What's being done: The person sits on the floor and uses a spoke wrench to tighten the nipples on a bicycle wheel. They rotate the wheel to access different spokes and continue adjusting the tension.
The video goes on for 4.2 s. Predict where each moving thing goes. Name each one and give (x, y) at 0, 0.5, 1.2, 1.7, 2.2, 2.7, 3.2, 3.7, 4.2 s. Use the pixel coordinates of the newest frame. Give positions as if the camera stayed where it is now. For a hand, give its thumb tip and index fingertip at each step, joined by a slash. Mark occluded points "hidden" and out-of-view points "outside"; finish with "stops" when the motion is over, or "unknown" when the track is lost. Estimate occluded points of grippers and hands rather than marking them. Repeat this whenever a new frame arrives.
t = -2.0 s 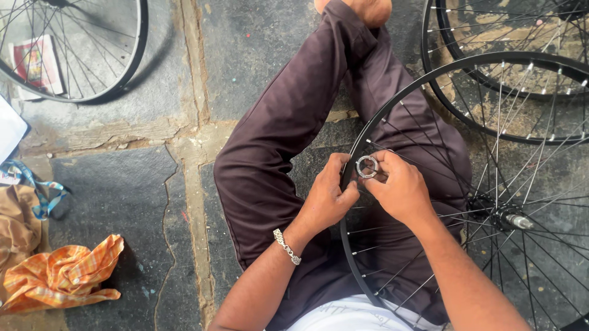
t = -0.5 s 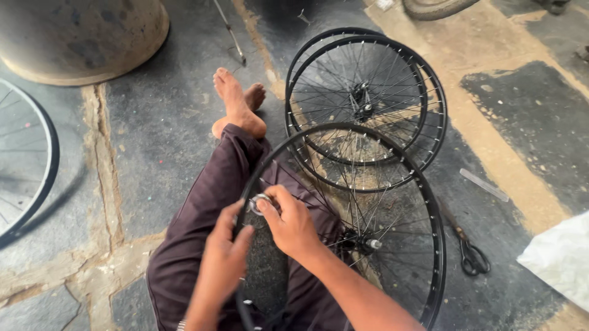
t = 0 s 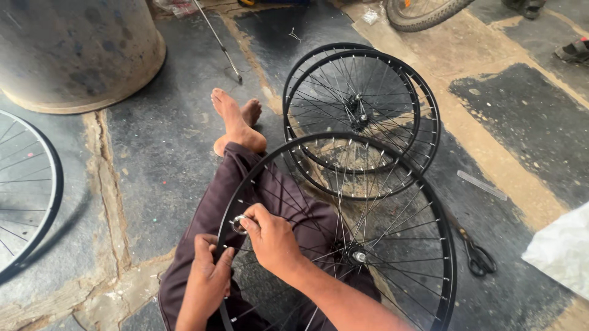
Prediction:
black spoked bicycle wheel: (348, 252) (349, 256) (337, 252) (335, 256) stops
round silver spoke wrench: (241, 223) (243, 223) (230, 237) (233, 242) (229, 244) (234, 241) (231, 242) stops
left hand: (233, 250)/(220, 246) (233, 250)/(224, 250) (226, 260)/(219, 239) (223, 261)/(218, 238) stops
right hand: (242, 218)/(247, 217) (243, 221)/(252, 220) (233, 237)/(237, 233) (237, 236)/(236, 234) (230, 255)/(231, 246) (235, 246)/(243, 236) (241, 247)/(239, 235) (233, 248)/(241, 237) (237, 250)/(234, 239)

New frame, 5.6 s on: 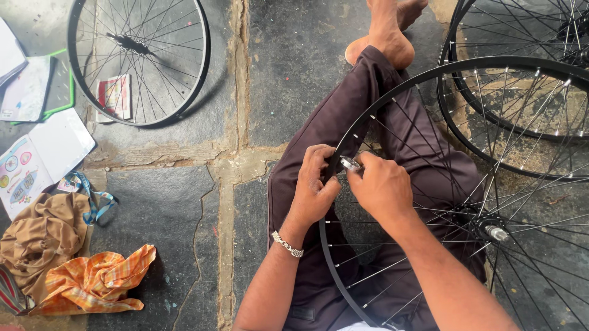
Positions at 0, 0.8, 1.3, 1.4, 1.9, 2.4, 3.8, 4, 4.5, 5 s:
black spoked bicycle wheel: (479, 225) (481, 225) (482, 227) (481, 227) (482, 225) (481, 226) (485, 228) (484, 228) (479, 227) (449, 205)
round silver spoke wrench: (350, 164) (352, 164) (353, 164) (352, 162) (352, 163) (354, 164) (385, 153) (391, 151) (390, 154) (366, 166)
right hand: (349, 169)/(356, 162) (352, 171)/(360, 162) (362, 174)/(361, 159) (360, 173)/(359, 160) (352, 170)/(362, 161) (355, 177)/(363, 162) (388, 160)/(387, 155) (400, 155)/(394, 152) (403, 154)/(393, 155) (378, 166)/(372, 167)

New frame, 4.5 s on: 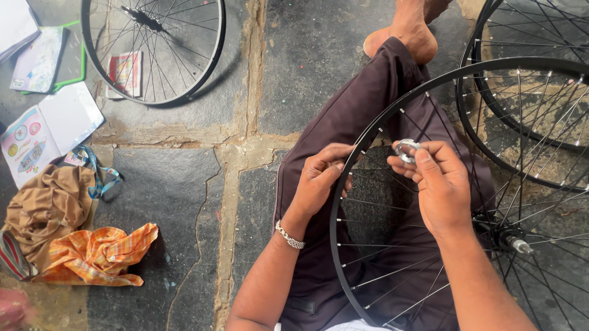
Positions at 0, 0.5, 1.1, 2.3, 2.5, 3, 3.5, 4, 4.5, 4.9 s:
black spoked bicycle wheel: (494, 233) (466, 208) (453, 210) (449, 216) (450, 214) (468, 214) (474, 217) stops
round silver spoke wrench: (408, 151) (382, 161) (381, 146) (369, 145) (366, 152) (356, 163) (361, 163) stops
left hand: (343, 165)/(358, 148) (339, 165)/(350, 145) (345, 157)/(357, 139) (350, 158)/(362, 141) (348, 158)/(360, 140) (347, 154)/(361, 148) (351, 153)/(359, 161) (350, 152)/(353, 161) stops
right hand: (422, 152)/(410, 152) (394, 162)/(387, 162) (387, 152)/(384, 147) (369, 154)/(377, 151) (368, 156)/(376, 151) (358, 165)/(361, 158) (366, 158)/(368, 154) (365, 163)/(367, 161) (364, 177)/(368, 153) (366, 173)/(368, 165)

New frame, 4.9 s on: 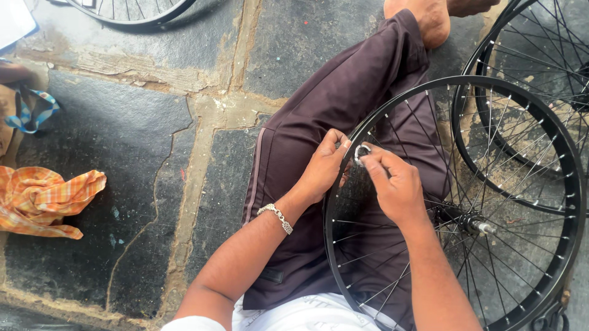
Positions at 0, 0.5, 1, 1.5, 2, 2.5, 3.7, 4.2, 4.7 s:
black spoked bicycle wheel: (459, 219) (465, 219) (467, 220) (467, 221) (470, 221) (470, 221) (474, 218) (471, 216) (477, 225)
round silver spoke wrench: (363, 154) (365, 156) (365, 162) (366, 160) (365, 163) (367, 159) (377, 158) (372, 160) (397, 120)
left hand: (349, 140)/(347, 147) (350, 141)/(348, 148) (351, 143)/(349, 150) (352, 145)/(349, 152) (352, 146)/(351, 154) (353, 146)/(351, 154) (360, 180)/(356, 156) (352, 194)/(345, 177) (359, 146)/(356, 132)
right hand: (363, 163)/(365, 155) (361, 172)/(370, 145) (362, 164)/(375, 154) (367, 170)/(369, 154) (363, 167)/(371, 152) (371, 168)/(373, 150) (368, 171)/(378, 146) (369, 170)/(376, 154) (399, 124)/(400, 114)

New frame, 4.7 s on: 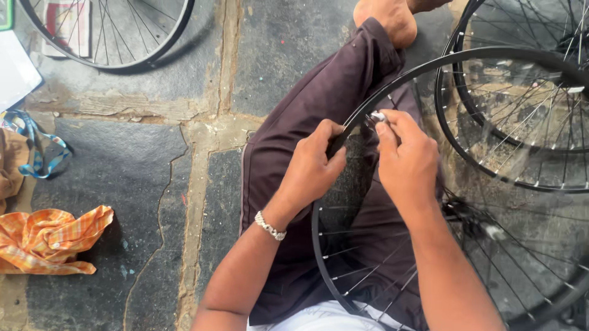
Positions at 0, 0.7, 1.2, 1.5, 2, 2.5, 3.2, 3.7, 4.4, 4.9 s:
black spoked bicycle wheel: (469, 219) (433, 197) (432, 199) (431, 191) (433, 192) stops
round silver spoke wrench: (376, 119) (354, 121) (326, 138) (321, 139) stops
left hand: (341, 149)/(337, 135) (317, 146)/(307, 133) (313, 152)/(305, 138) (309, 151)/(300, 137) (310, 152)/(302, 138) (313, 155)/(305, 141) (314, 154)/(305, 143) (312, 153)/(305, 144) (313, 155)/(305, 142) (315, 153)/(305, 139)
right hand: (378, 122)/(379, 112) (360, 125)/(361, 117) (332, 133)/(328, 132) (329, 131)/(323, 134) (330, 140)/(323, 135) (334, 136)/(330, 133) (331, 133)/(329, 134) (330, 132)/(323, 135) (331, 136)/(324, 135) (326, 153)/(326, 138)

